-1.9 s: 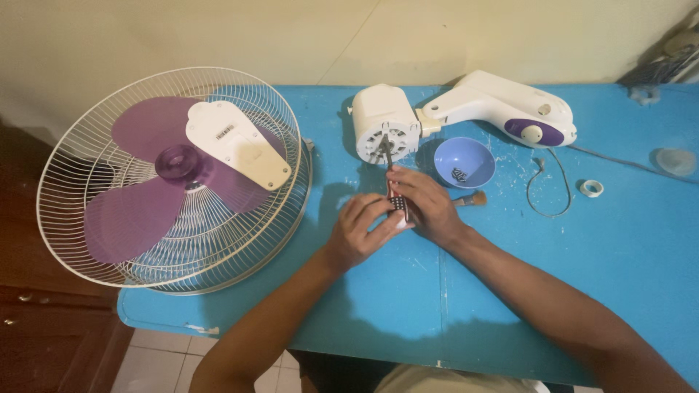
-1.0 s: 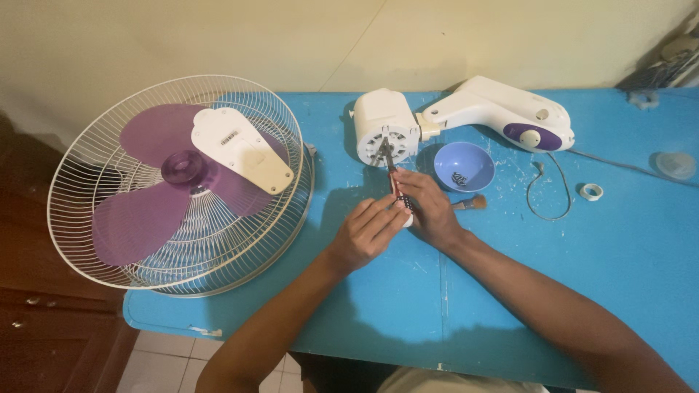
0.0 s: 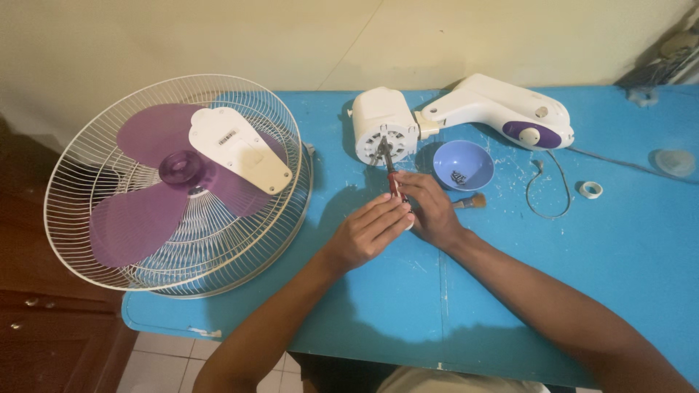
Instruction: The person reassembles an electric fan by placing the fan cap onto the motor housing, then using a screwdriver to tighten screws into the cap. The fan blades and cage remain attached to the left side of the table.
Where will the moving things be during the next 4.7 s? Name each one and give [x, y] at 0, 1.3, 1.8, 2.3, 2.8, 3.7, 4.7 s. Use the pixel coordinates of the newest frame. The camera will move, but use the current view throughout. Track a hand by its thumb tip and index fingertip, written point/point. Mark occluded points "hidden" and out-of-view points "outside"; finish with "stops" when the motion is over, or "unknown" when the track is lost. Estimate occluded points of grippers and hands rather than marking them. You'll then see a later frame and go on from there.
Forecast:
left hand: [399, 224]/[410, 214] [403, 224]/[398, 205] [392, 219]/[394, 207] [396, 219]/[403, 209] [400, 232]/[397, 215] [394, 224]/[410, 215] [401, 226]/[401, 208]

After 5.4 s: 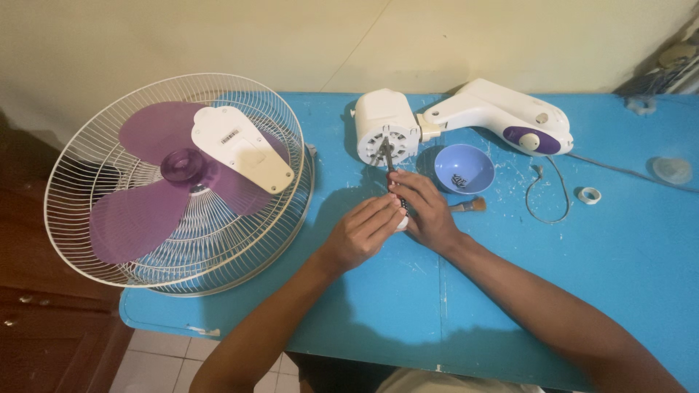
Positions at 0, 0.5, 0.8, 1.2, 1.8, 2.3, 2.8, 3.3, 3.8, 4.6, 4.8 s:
flag-patterned screwdriver: [395, 193] [396, 193] [396, 193] [396, 194] [397, 193] [404, 218] [390, 210] [387, 212] [390, 211] [398, 208] [397, 208]
left hand: [398, 224]/[401, 210] [399, 227]/[402, 213] [398, 224]/[402, 211] [400, 226]/[403, 213] [399, 228]/[405, 214] [403, 254]/[403, 205] [380, 214]/[378, 203] [385, 218]/[380, 207] stops
right hand: [387, 212]/[391, 185] [391, 211]/[391, 188] [391, 211]/[391, 186] [392, 209]/[392, 186] [394, 215]/[390, 190] [398, 243]/[397, 207] [397, 225]/[393, 212] [394, 224]/[387, 210] [397, 225]/[385, 207] [469, 165]/[464, 157] [478, 158]/[472, 149]

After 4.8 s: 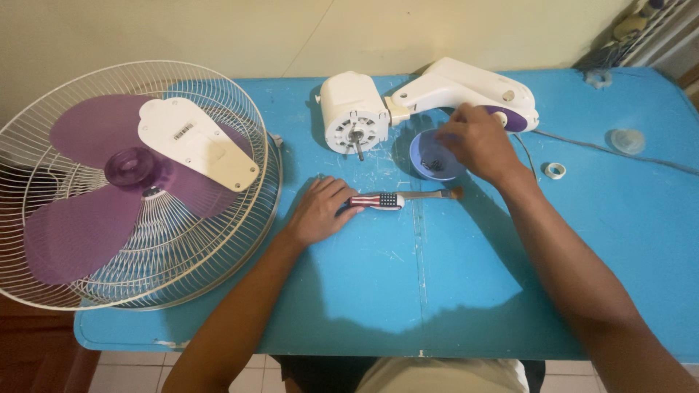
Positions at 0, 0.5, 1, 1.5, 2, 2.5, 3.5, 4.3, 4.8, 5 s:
flag-patterned screwdriver: [369, 201] [368, 200] [369, 201] [369, 202] [368, 202] [363, 213] stops
white fan motor housing with arm: [428, 91] [428, 91] [428, 91] [428, 91] [428, 91] [428, 91] [430, 73] [432, 82] stops
small blue bowl: [437, 155] [437, 155] [437, 155] [439, 156] [465, 149] stops
small metal screw: hidden hidden hidden hidden hidden [456, 138] [402, 97] hidden hidden hidden
left hand: [361, 211]/[355, 197] [360, 211]/[354, 197] [359, 213]/[354, 199] [360, 213]/[354, 199] [361, 212]/[354, 199] [358, 182]/[353, 162] [359, 116]/[357, 111] [359, 122]/[363, 100] [354, 115]/[359, 93] [357, 113]/[360, 92]
right hand: [446, 145]/[440, 137] [441, 165]/[431, 163] [438, 165]/[436, 165] [452, 151]/[452, 149] [483, 143]/[491, 138] [462, 138]/[465, 132] [408, 100]/[407, 92] [391, 109]/[386, 87] [403, 105]/[403, 86] [419, 133]/[410, 128]

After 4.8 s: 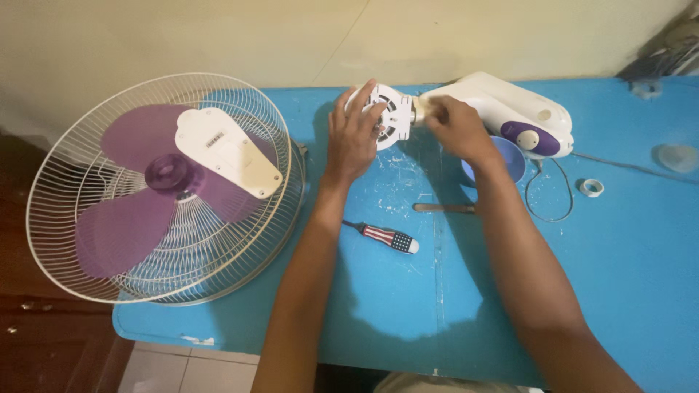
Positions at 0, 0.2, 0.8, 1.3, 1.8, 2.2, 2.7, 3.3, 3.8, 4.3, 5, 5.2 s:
white fan motor housing with arm: [459, 94] [458, 96] [454, 96] [454, 86] [461, 85] [462, 81] [465, 86] [470, 77] [472, 70] [474, 68] [472, 71] [465, 77]
small metal screw: hidden hidden [408, 121] [405, 112] [413, 102] [416, 98] hidden hidden hidden hidden hidden hidden
left hand: [378, 126]/[383, 105] [381, 125]/[384, 104] [384, 121]/[385, 99] [380, 104]/[378, 79] [384, 118]/[384, 71] [383, 121]/[389, 77] [391, 125]/[395, 78] [396, 124]/[393, 83] [395, 114]/[383, 74] [385, 92]/[386, 60] [385, 88]/[387, 85] [390, 90]/[393, 87]
right hand: [428, 117]/[430, 97] [443, 145]/[435, 139] [416, 123]/[409, 123] [415, 111]/[409, 113] [425, 98]/[417, 101] [433, 91]/[424, 93] [426, 117]/[424, 117] [439, 103]/[435, 90] [437, 89]/[432, 84] [437, 78]/[433, 78] [441, 92]/[436, 90] [437, 112]/[432, 109]

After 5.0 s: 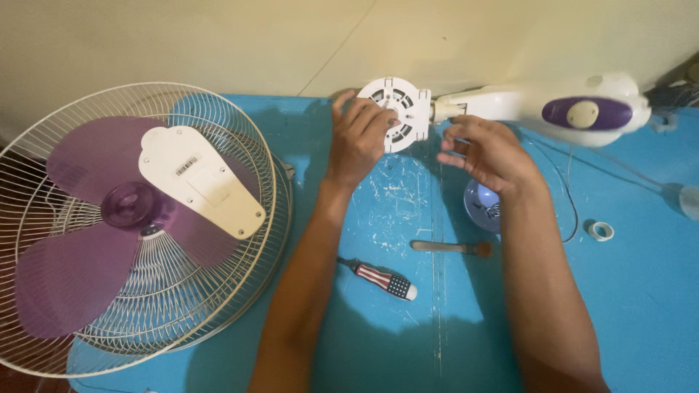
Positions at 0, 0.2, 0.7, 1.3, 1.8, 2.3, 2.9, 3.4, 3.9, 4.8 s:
white fan motor housing with arm: [491, 105] [483, 111] [481, 114] [482, 115] [481, 115] [481, 115] stops
small metal screw: hidden hidden [454, 148] [429, 146] [431, 142] [434, 144] [433, 146] [429, 126] [415, 128] [410, 130]
left hand: [391, 123]/[394, 120] [397, 127]/[401, 124] [400, 128]/[403, 125] [394, 129]/[402, 128] [392, 132]/[399, 130] [396, 132]/[400, 129] [391, 130]/[400, 131] [395, 131]/[403, 132] stops
right hand: [456, 129]/[449, 125] [449, 150]/[442, 142] [455, 156]/[459, 162] [433, 147]/[421, 152] [437, 143]/[422, 152] [437, 145]/[421, 154] [435, 148]/[420, 156] [435, 132]/[431, 121] [424, 138]/[425, 126] [419, 142]/[415, 130]

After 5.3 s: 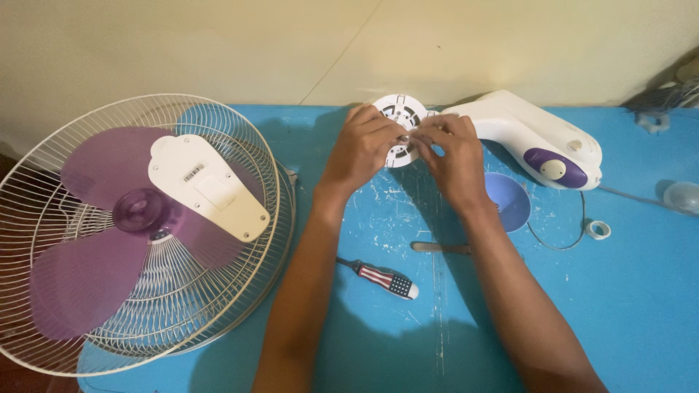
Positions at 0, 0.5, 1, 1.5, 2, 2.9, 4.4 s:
flag-patterned screwdriver: [378, 276] [378, 276] [378, 276] [378, 276] [378, 276] [504, 152] [461, 144]
white fan motor housing with arm: [478, 114] [479, 112] [477, 112] [478, 113] [484, 123] [481, 127] [480, 135]
left hand: [401, 135]/[404, 135] [396, 138]/[401, 136] [397, 136]/[401, 136] [395, 137]/[400, 134] [397, 137]/[403, 136] [403, 146]/[414, 117] [407, 147]/[418, 127]
right hand: [415, 145]/[413, 131] [417, 143]/[416, 130] [416, 142]/[413, 130] [417, 139]/[419, 128] [404, 208]/[403, 199] [506, 159]/[517, 131] [459, 152]/[473, 121]

